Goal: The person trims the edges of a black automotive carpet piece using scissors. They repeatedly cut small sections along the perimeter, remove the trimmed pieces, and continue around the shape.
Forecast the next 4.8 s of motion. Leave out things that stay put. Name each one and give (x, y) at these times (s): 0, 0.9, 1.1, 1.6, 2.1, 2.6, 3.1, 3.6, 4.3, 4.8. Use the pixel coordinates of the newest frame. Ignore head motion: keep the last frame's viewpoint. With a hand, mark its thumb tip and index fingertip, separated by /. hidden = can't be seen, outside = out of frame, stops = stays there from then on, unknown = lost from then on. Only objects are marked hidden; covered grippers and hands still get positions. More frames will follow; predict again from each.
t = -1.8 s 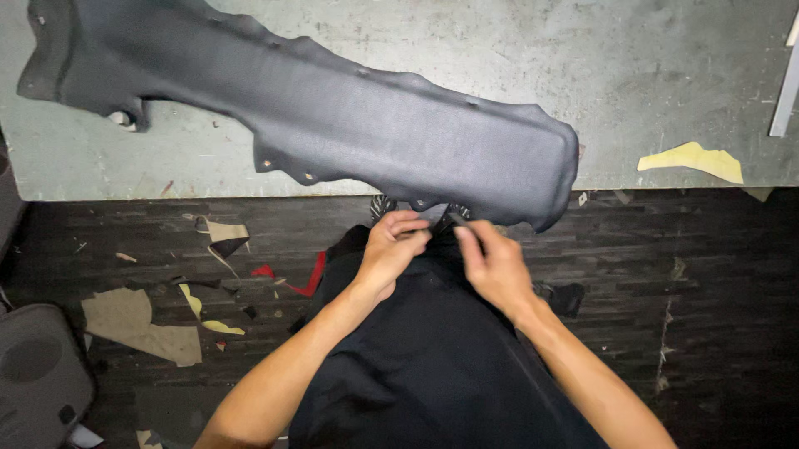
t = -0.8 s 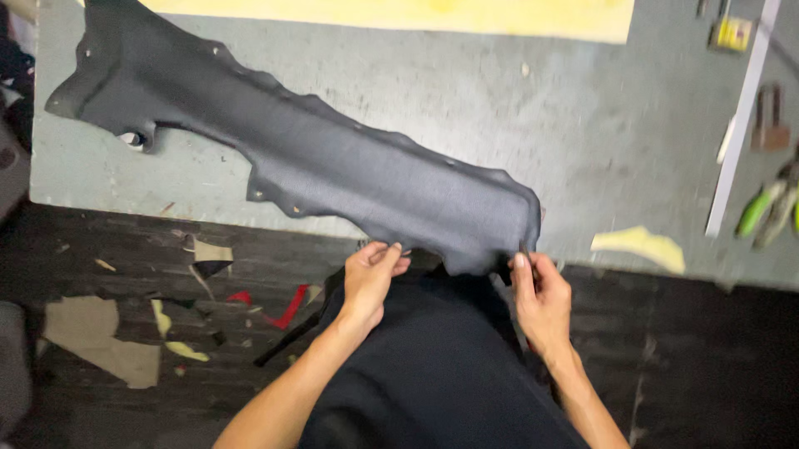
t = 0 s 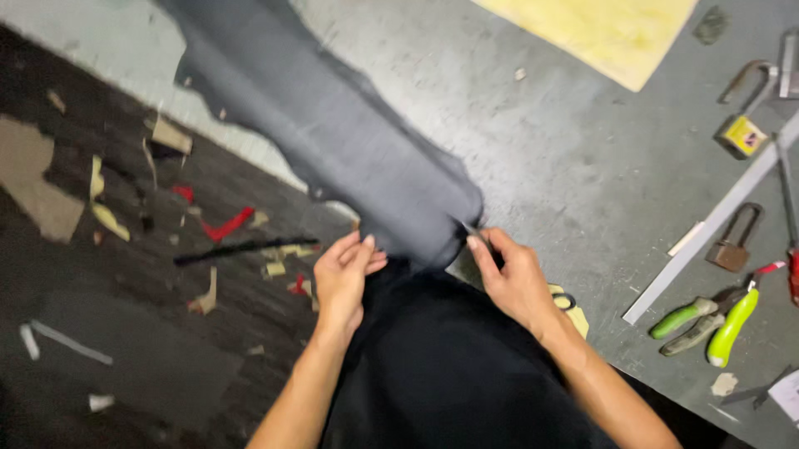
black automotive carpet piece: (287, 94) (284, 70) (289, 69) (291, 80) (282, 70) (282, 74) (287, 72) (289, 70) (285, 64) (296, 69)
scissors with red and black handles: (506, 262) (472, 255) (474, 255) (472, 268) (462, 268) (459, 271) (458, 268) (463, 264) (465, 265) (483, 264)
left hand: (370, 238)/(365, 230) (407, 205)/(408, 205) (416, 210)/(420, 210) (418, 214)/(419, 215) (415, 212)/(406, 220) (420, 208)/(416, 221) (418, 207)/(416, 215) (416, 212)/(413, 218) (414, 214)/(404, 221) (420, 217)/(415, 223)
right hand: (473, 242)/(474, 242) (414, 221)/(427, 219) (417, 217)/(431, 219) (423, 228)/(437, 225) (422, 221)/(430, 234) (424, 220)/(430, 226) (419, 221)/(429, 223) (419, 219)/(427, 225) (420, 218)/(430, 229) (426, 224)/(442, 215)

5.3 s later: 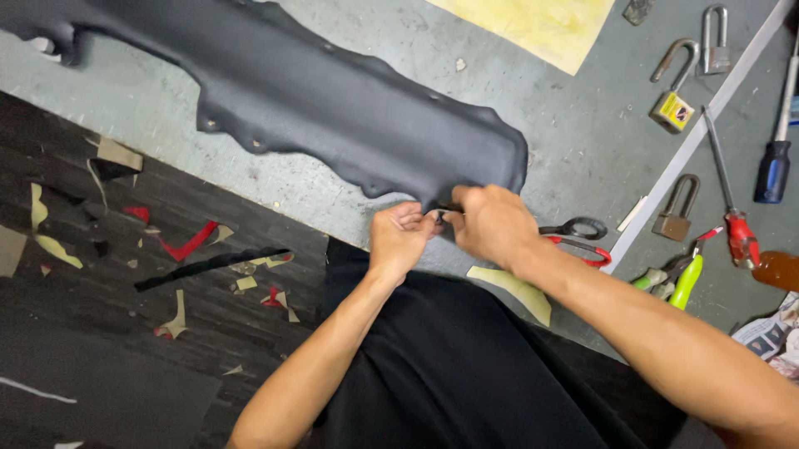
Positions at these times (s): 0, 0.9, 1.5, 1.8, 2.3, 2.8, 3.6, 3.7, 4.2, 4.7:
black automotive carpet piece: (287, 85) (290, 90) (293, 85) (302, 94) (301, 92) (287, 86) (251, 77) stops
scissors with red and black handles: (527, 228) (530, 250) (518, 239) (520, 242) (515, 250) (490, 265) (460, 251) (460, 254) (458, 250) (473, 241)
left hand: (435, 214)/(433, 216) (441, 215)/(441, 212) (439, 215)/(429, 207) (439, 213)/(434, 203) (436, 213)/(426, 199) (436, 208)/(431, 207) (419, 197)/(419, 197) (421, 197)/(419, 197) (418, 194)/(419, 192) (415, 194)/(415, 195)
right hand: (451, 216)/(460, 208) (461, 221)/(464, 209) (460, 223)/(471, 220) (459, 223)/(468, 221) (459, 220)/(467, 217) (453, 226)/(458, 229) (424, 199)/(441, 201) (423, 199)/(441, 202) (423, 198)/(438, 214) (428, 198)/(442, 202)

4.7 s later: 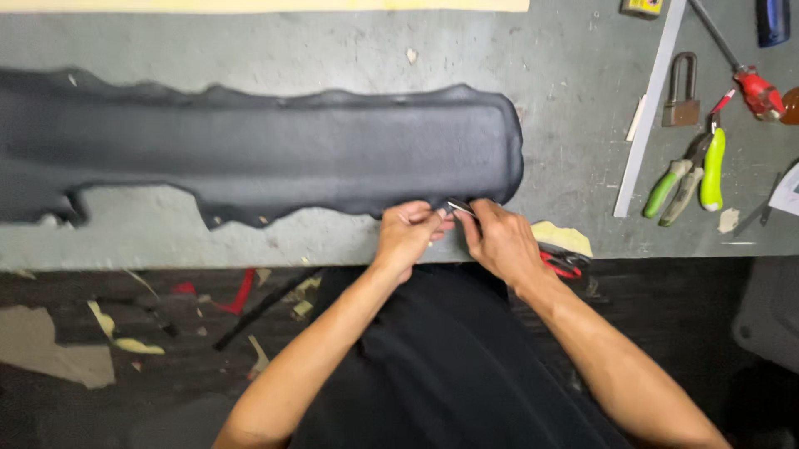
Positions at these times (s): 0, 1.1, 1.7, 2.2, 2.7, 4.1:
black automotive carpet piece: (256, 156) (280, 124) (291, 134) (309, 127) (319, 123) (341, 134)
scissors with red and black handles: (518, 239) (555, 159) (541, 136) (564, 152) (556, 145) (562, 208)
left hand: (443, 211)/(442, 211) (463, 201)/(456, 193) (461, 205)/(449, 203) (473, 205)/(473, 198) (478, 205)/(475, 197) (483, 201)/(479, 194)
right hand: (461, 214)/(474, 212) (485, 202)/(498, 187) (493, 191)/(488, 179) (499, 194)/(508, 180) (493, 192)/(507, 180) (499, 202)/(504, 201)

